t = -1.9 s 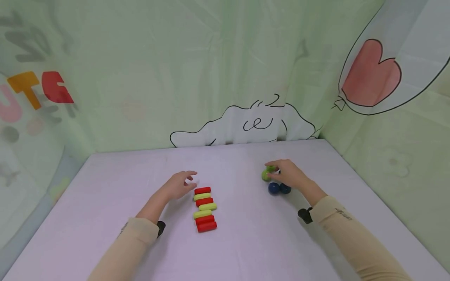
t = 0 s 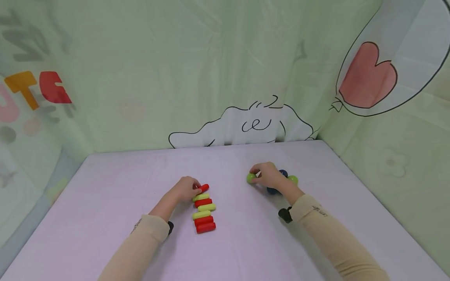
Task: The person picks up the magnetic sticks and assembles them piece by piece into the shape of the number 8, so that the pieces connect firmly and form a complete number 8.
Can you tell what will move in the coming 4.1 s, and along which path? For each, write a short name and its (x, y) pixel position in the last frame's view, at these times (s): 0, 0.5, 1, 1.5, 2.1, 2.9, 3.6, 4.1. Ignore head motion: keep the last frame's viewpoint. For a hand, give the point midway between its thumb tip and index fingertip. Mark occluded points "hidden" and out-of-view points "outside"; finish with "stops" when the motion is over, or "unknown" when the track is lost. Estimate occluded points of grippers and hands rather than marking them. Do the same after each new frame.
red magnetic stick: (203, 189) (205, 187) (206, 186) (207, 185) (211, 185) stops
green magnetic ball: (251, 179) (241, 180) (232, 180) (227, 180) (223, 180) (224, 180) (221, 178) (218, 178)
left hand: (212, 190) (214, 189) (215, 187) (216, 186) (220, 185) stops
right hand: (261, 177) (251, 178) (242, 179) (237, 178) (233, 178) (234, 180) (232, 177) (230, 175)

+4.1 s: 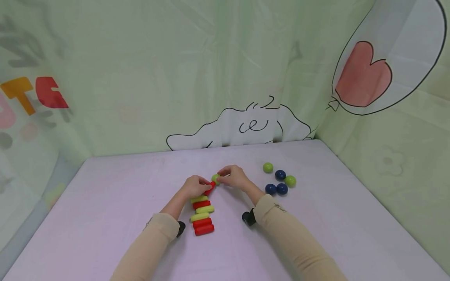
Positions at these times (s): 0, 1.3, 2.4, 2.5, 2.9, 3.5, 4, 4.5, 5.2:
yellow magnetic stick: (205, 210) (205, 210) (204, 210) (204, 210) (206, 210) (215, 209) (221, 203) stops
right hand: (227, 176) (227, 191) (221, 208) (221, 208) (222, 208) (230, 207) (236, 201) stops

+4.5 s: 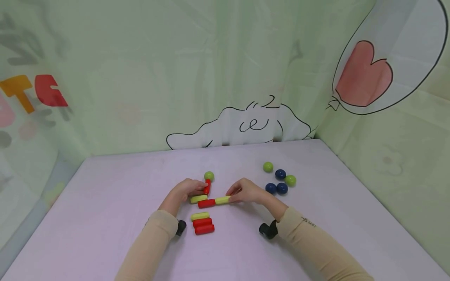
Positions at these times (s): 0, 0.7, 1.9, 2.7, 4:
red magnetic stick: (207, 203) (207, 203) (207, 203) (200, 203) (195, 208)
left hand: (215, 186) (219, 186) (217, 187) (207, 203) (202, 209)

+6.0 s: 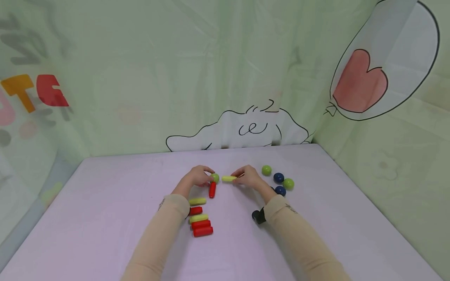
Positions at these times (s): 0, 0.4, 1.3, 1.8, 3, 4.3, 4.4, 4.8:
dark blue magnetic ball: (270, 191) (270, 191) (270, 191) (270, 191) (270, 191) (261, 194) (260, 194) (253, 192)
right hand: (243, 178) (241, 177) (238, 178) (240, 177) (267, 180) (271, 192) (271, 192) (264, 190)

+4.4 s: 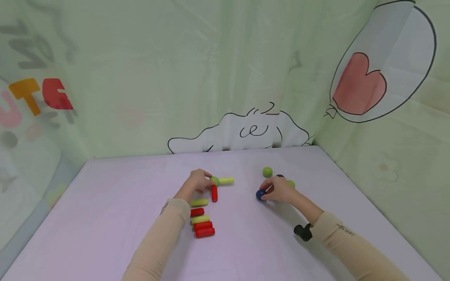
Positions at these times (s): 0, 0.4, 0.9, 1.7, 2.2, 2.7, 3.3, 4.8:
dark blue magnetic ball: (261, 195) (254, 193) (248, 187) (242, 182) (239, 182) stops
right hand: (272, 194) (265, 191) (258, 185) (254, 180) (251, 180) stops

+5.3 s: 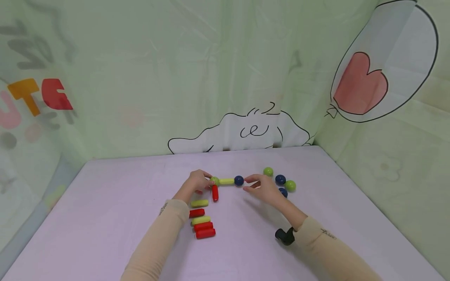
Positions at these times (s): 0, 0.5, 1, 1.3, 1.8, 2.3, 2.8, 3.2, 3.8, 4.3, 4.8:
dark blue magnetic ball: (283, 193) (283, 193) (284, 193) (280, 196) (265, 201) (246, 206) (232, 207) (223, 207) (218, 205) stops
right hand: (255, 184) (279, 183) (290, 188) (290, 194) (275, 199) (257, 203) (244, 205) (234, 205) (228, 203) stops

